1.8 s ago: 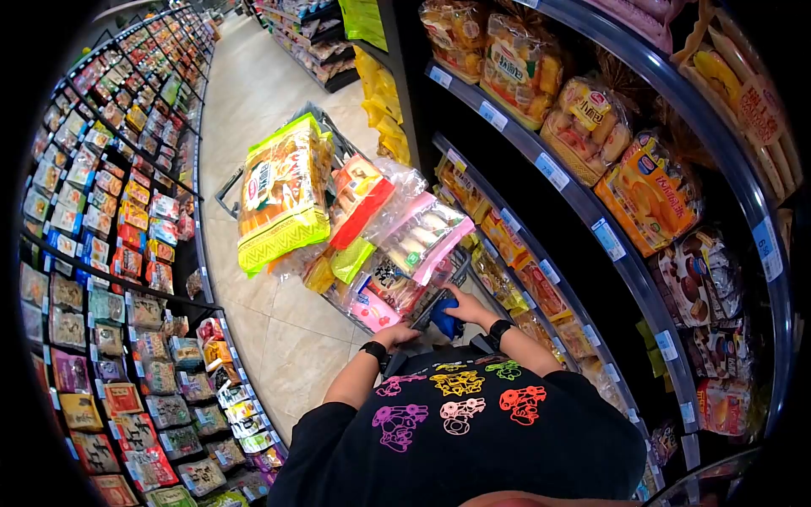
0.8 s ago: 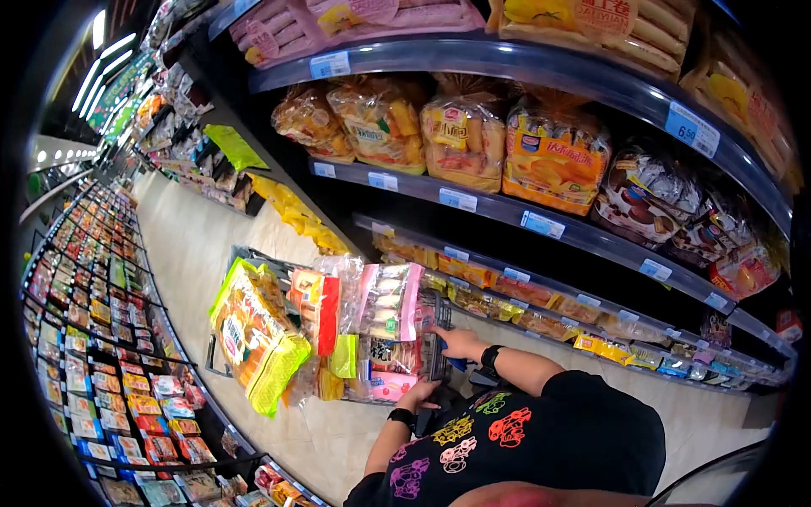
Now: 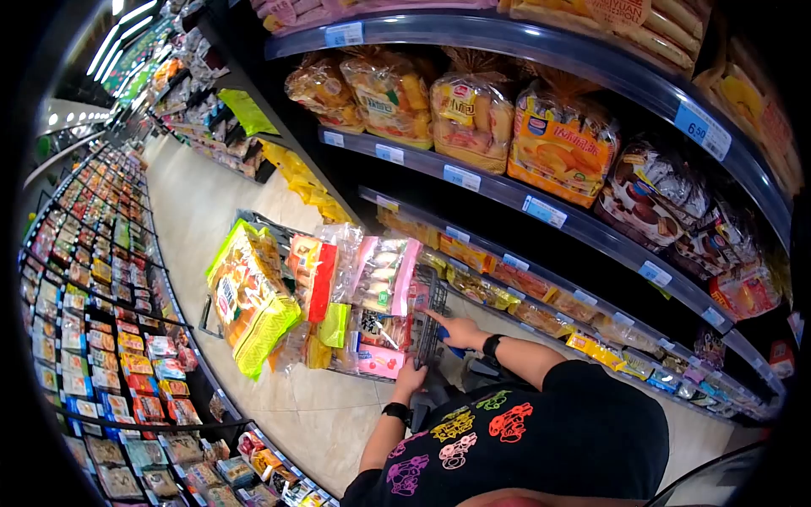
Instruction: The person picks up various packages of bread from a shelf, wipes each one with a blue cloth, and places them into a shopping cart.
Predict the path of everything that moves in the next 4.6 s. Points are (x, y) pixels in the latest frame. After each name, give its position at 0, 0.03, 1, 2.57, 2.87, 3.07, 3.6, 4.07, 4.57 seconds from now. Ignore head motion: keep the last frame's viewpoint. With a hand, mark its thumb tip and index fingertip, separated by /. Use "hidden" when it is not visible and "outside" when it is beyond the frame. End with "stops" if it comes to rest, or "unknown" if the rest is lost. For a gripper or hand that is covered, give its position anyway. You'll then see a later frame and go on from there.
blue cloth: (449, 341) (449, 342) (451, 489) hidden hidden hidden hidden hidden outside
left hand: (424, 366)/(414, 354) (425, 368)/(413, 356) (455, 494)/(434, 471) unknown
right hand: (448, 340)/(431, 311) (453, 344)/(439, 320) (443, 485)/(447, 477) unknown

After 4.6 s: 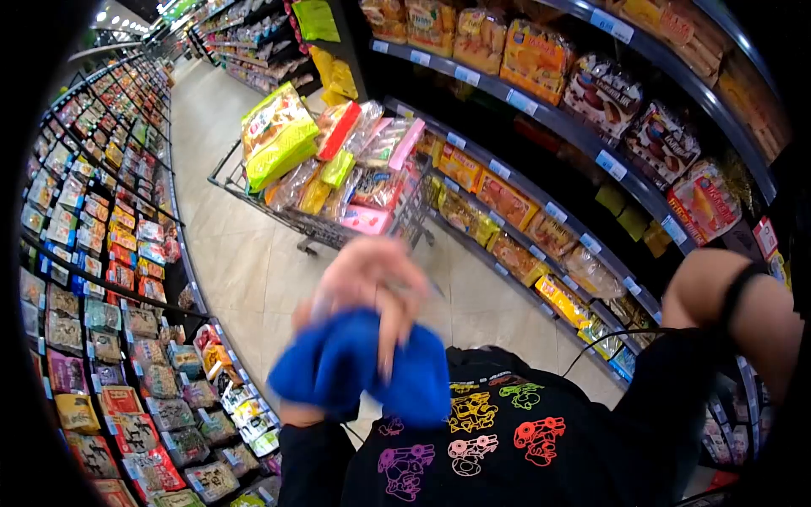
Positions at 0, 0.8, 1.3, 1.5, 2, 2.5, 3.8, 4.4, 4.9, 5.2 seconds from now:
blue cloth: (361, 368) (470, 274) (461, 307) (460, 333) (463, 310) (460, 319) (471, 315) (469, 302) (484, 327) (481, 326)
left hand: (309, 300)/(393, 253) (448, 288)/(459, 275) (460, 326)/(466, 291) (463, 339)/(472, 305) (443, 295)/(445, 286) (436, 286)/(433, 283) (459, 295)/(458, 292) (462, 291)/(460, 290) (474, 305)/(477, 299) (478, 306)/(481, 301)

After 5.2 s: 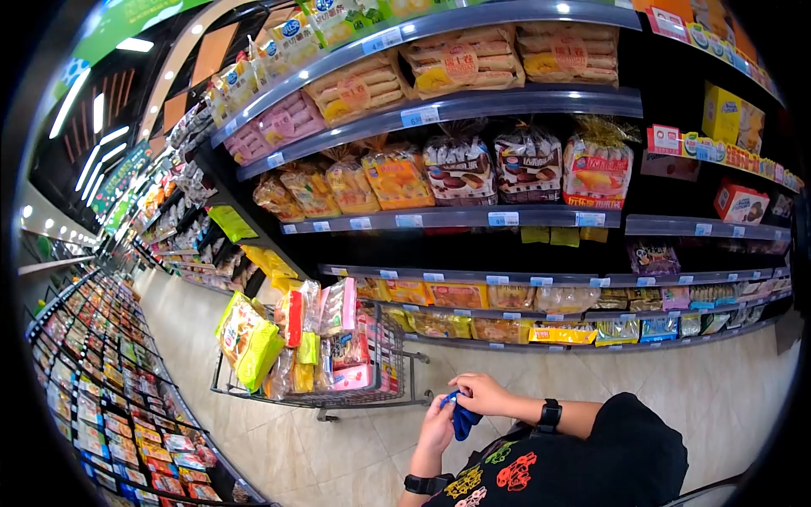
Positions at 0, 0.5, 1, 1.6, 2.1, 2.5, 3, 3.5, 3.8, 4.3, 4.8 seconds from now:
blue cloth: (461, 416) (458, 410) (458, 414) (449, 420) (436, 413) (434, 412) (442, 412) (438, 417) (428, 417) (439, 423) (457, 404)
left hand: (451, 403)/(452, 398) (449, 402)/(449, 388) (438, 404)/(442, 395) (440, 410)/(438, 404) (430, 405)/(423, 403) (425, 403)/(423, 398) (434, 416)/(434, 404) (416, 433)/(420, 427) (385, 420)/(423, 404) (416, 413)/(423, 402) (446, 410)/(458, 404)
right hand: (458, 395)/(468, 392) (454, 398)/(454, 391) (453, 399)/(441, 386) (447, 402)/(439, 398) (442, 394)/(439, 389) (441, 400)/(438, 393) (446, 394)/(445, 385) (458, 391)/(452, 384) (439, 360)/(433, 358) (443, 404)/(433, 406) (471, 397)/(463, 402)

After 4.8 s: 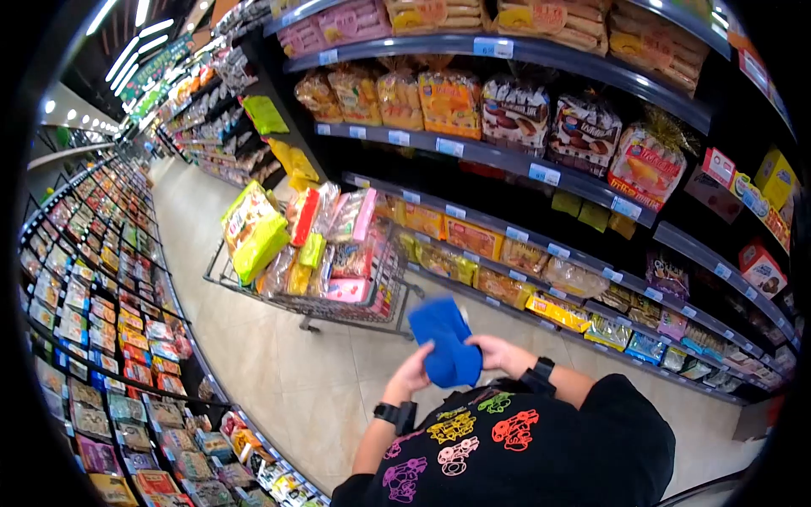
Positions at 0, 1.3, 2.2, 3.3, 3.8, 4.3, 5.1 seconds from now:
blue cloth: (446, 343) (537, 326) (525, 333) (570, 327) (671, 224) (675, 212) (670, 238)
red and white bread bag with gold top: (648, 166) (648, 166) (648, 166) (648, 166) (648, 166) (647, 170) (639, 192)
left hand: (434, 346)/(446, 343) (526, 326)/(530, 320) (509, 328)/(510, 323) (571, 322)/(573, 311) (606, 202)/(603, 185) (631, 180)/(618, 155) (636, 184)/(616, 174)
right hand: (462, 341)/(451, 344) (553, 318)/(546, 309) (549, 334)/(537, 328) (569, 341)/(557, 327) (662, 226)/(668, 214) (673, 196)/(659, 190) (661, 214)/(668, 188)

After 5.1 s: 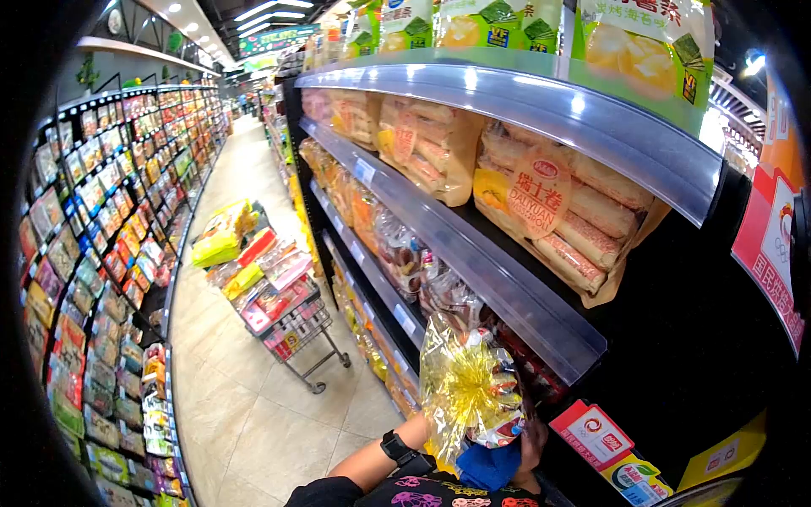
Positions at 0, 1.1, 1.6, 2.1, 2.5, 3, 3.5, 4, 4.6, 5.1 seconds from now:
blue cloth: (488, 464) (497, 488) (472, 421) (390, 393) (305, 422) (332, 439) (295, 363) (270, 278) (263, 276) (299, 306)
red and white bread bag with gold top: (471, 393) (454, 433) (381, 398) (324, 398) (274, 410) (279, 420) (257, 352) (247, 279) (242, 287) (248, 293)
left hand: (459, 384)/(455, 359) (414, 426)/(407, 385) (356, 425)/(331, 380) (316, 412)/(294, 377) (273, 418)/(256, 396) (258, 420)/(257, 407) (246, 354)/(248, 353) (237, 293)/(232, 277) (244, 311)/(236, 300) (243, 314)/(232, 302)
right hand: (501, 432)/(539, 408) (489, 441)/(522, 409) (447, 431)/(456, 391) (383, 401)/(400, 370) (323, 427)/(306, 400) (307, 421)/(313, 411) (276, 349)/(283, 346) (262, 288)/(272, 269) (260, 285)/(269, 271) (295, 303)/(304, 304)

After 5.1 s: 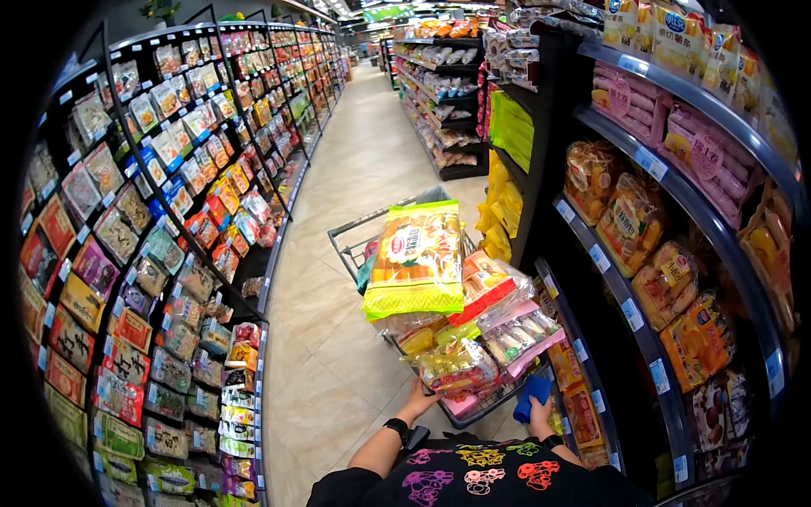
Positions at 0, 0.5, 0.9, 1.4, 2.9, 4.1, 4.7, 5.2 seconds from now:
blue cloth: (532, 397) (529, 446) (517, 461) outside hidden hidden hidden hidden
brown and white chocolate bread bag: (726, 466) (726, 466) (726, 466) (726, 466) (726, 466) hidden (707, 497) outside
left hand: (442, 395)/(420, 368) (442, 428)/(440, 425) (489, 470)/(491, 471) outside (706, 493)/(714, 474) (714, 475)/(716, 462) (702, 492)/(707, 475) outside
right hand: (530, 396)/(537, 392) (525, 451)/(530, 454) (517, 465)/(521, 454) outside unknown

